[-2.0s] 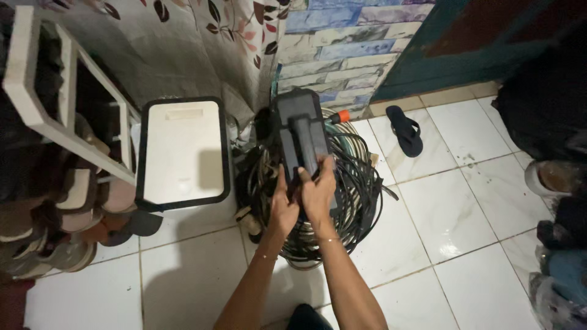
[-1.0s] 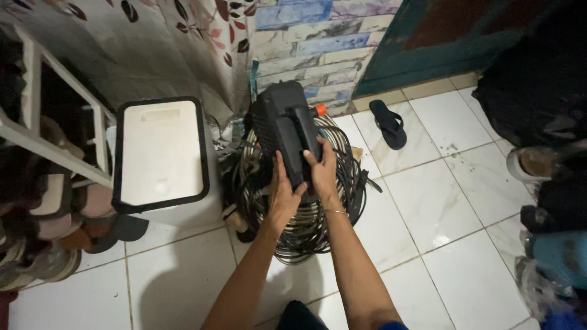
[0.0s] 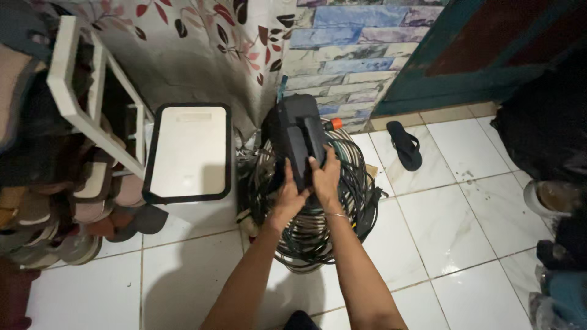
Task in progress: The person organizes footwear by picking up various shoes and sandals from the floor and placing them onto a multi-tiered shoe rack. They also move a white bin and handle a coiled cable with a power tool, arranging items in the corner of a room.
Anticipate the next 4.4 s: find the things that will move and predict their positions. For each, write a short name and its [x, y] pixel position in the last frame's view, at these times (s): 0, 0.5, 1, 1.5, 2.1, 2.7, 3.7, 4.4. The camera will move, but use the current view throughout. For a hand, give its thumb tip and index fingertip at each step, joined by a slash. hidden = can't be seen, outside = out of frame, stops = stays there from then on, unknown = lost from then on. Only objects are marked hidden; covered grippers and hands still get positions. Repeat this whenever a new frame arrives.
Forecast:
black pressure washer: [299, 139] [302, 145] [301, 146] [309, 156] [325, 159] [326, 160] [320, 159] [325, 161]
left hand: [311, 188]/[284, 157] [307, 201]/[293, 170] [302, 207]/[289, 176] [292, 219]/[279, 191] [312, 215]/[298, 190] [317, 200]/[310, 205] [316, 215]/[303, 190] [307, 230]/[275, 220]
right hand: [311, 158]/[324, 145] [312, 170]/[339, 150] [308, 178]/[338, 156] [323, 172]/[352, 158] [358, 170]/[367, 156] [357, 173]/[364, 159] [335, 171]/[353, 157] [330, 215]/[356, 215]

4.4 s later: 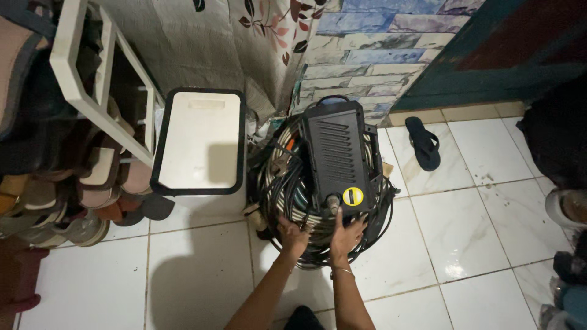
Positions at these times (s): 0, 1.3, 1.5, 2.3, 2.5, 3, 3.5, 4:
white bin with black rim: [200, 142] [200, 142] [200, 142] [176, 126] [174, 128] [167, 133] [153, 134] [151, 138]
left hand: [313, 226]/[280, 213] [263, 202]/[248, 184] [223, 189]/[219, 183] [170, 184]/[136, 163] [180, 195]/[142, 169] [166, 194]/[143, 173] [164, 201]/[138, 172] [157, 224]/[132, 182]
right hand: [338, 213]/[366, 215] [313, 203]/[318, 204] [279, 182]/[287, 176] [218, 163]/[222, 142] [217, 161]/[218, 140] [205, 183]/[203, 151] [180, 203]/[169, 170] [182, 210]/[174, 171]

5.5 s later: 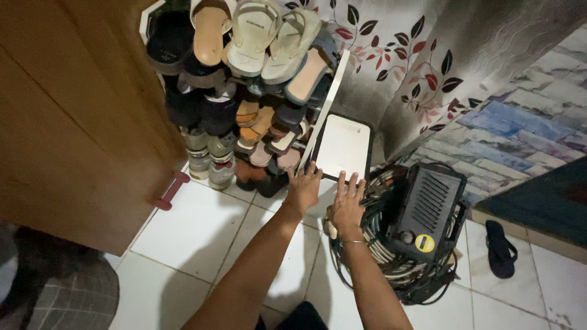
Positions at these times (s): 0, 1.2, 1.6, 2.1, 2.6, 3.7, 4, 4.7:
orange-tan sandal: [258, 126] [258, 126] [258, 126] [262, 126] [267, 127] stops
brown sandal with cream insole: [283, 142] [279, 136] [281, 138] [287, 139] [292, 142] [299, 144] [303, 151] [281, 147]
brown sandal with cream insole: [245, 145] hidden hidden hidden hidden [274, 145] stops
left hand: [314, 189]/[320, 170] [248, 139]/[234, 133] [251, 137]/[245, 129] [258, 135]/[253, 127] [272, 133]/[262, 128] [267, 142]/[256, 132] [259, 159]/[255, 140] [264, 188]/[264, 180]
right hand: [330, 211]/[344, 173] [269, 138]/[283, 132] [278, 133]/[280, 134] [288, 136]/[288, 131] [296, 136]/[295, 134] [298, 144]/[307, 138] [300, 150]/[311, 141] [283, 181]/[284, 178]

